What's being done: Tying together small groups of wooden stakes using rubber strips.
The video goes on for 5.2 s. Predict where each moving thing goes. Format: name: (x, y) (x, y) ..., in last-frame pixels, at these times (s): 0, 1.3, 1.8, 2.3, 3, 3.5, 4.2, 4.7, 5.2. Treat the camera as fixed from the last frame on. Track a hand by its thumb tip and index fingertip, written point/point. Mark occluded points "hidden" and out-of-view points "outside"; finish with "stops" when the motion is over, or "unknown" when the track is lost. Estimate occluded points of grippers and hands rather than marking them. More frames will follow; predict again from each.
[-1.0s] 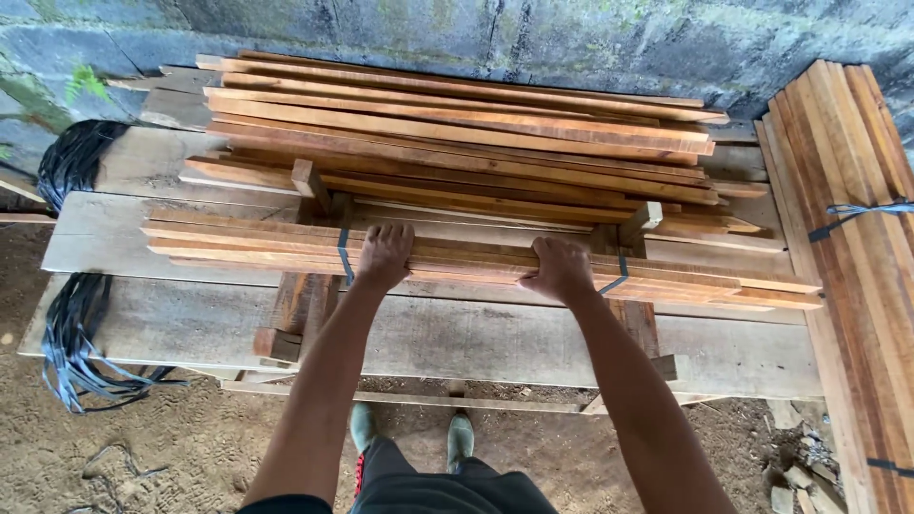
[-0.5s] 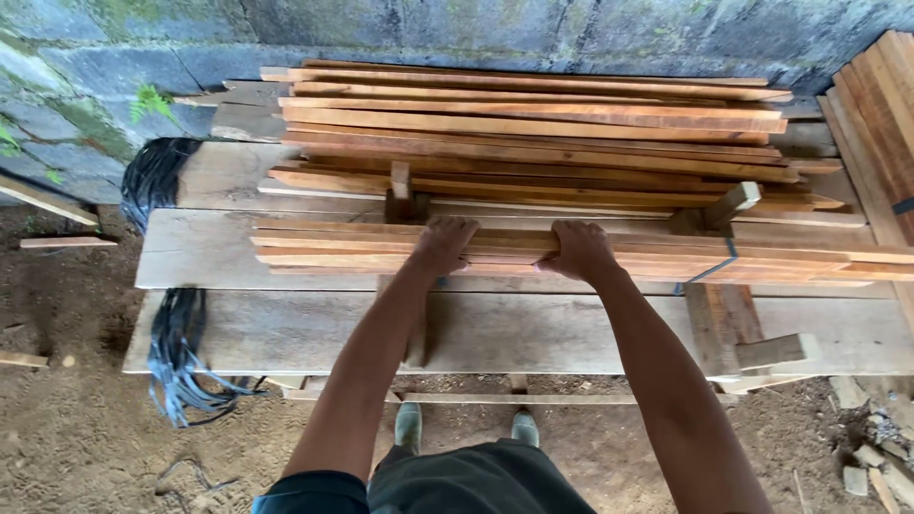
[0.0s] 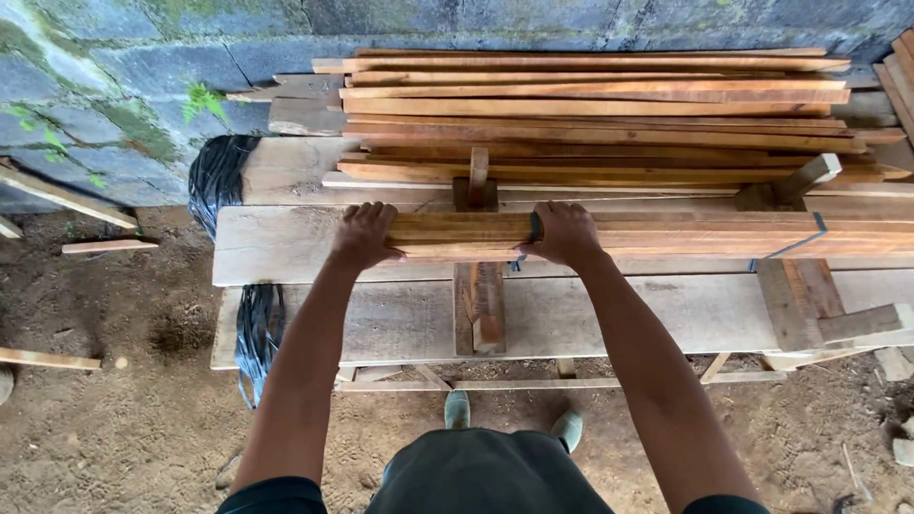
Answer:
strapped bundle of wooden stakes: (671, 236) (655, 235) (656, 231) (655, 234) (661, 234) (658, 237) (651, 236) (649, 235) (657, 249)
left hand: (396, 259)/(392, 215) (364, 257)/(362, 222) (371, 245)/(351, 225) (372, 244)/(349, 225) (468, 256)/(459, 210) (526, 255)/(522, 215) (552, 257)/(550, 217) (569, 256)/(552, 220) (575, 268)/(559, 231)
right hand: (524, 251)/(540, 215) (491, 251)/(502, 220) (488, 249)/(502, 213) (490, 247)/(502, 213) (519, 252)/(517, 214) (632, 256)/(636, 219) (716, 252)/(726, 219) (713, 253)/(722, 221) (722, 256)/(727, 223)

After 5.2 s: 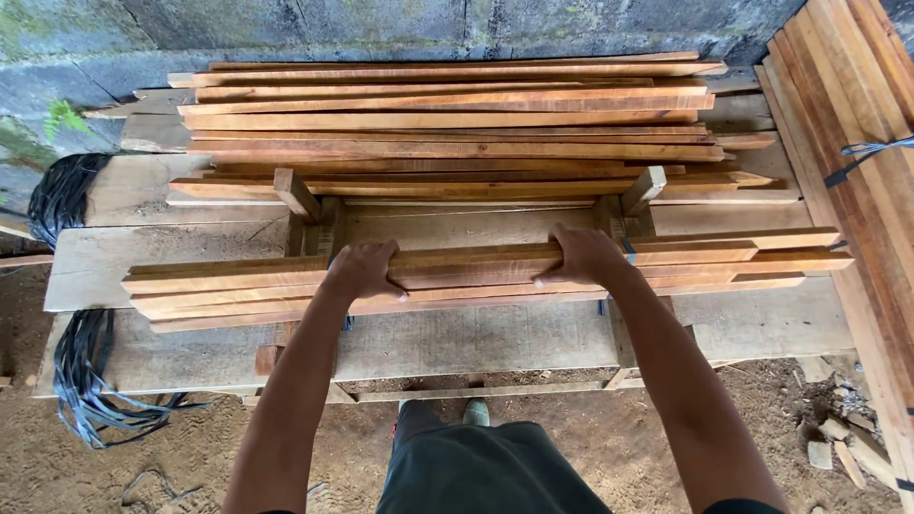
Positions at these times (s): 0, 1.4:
left hand: (402, 296)/(391, 257) (425, 296)/(411, 248)

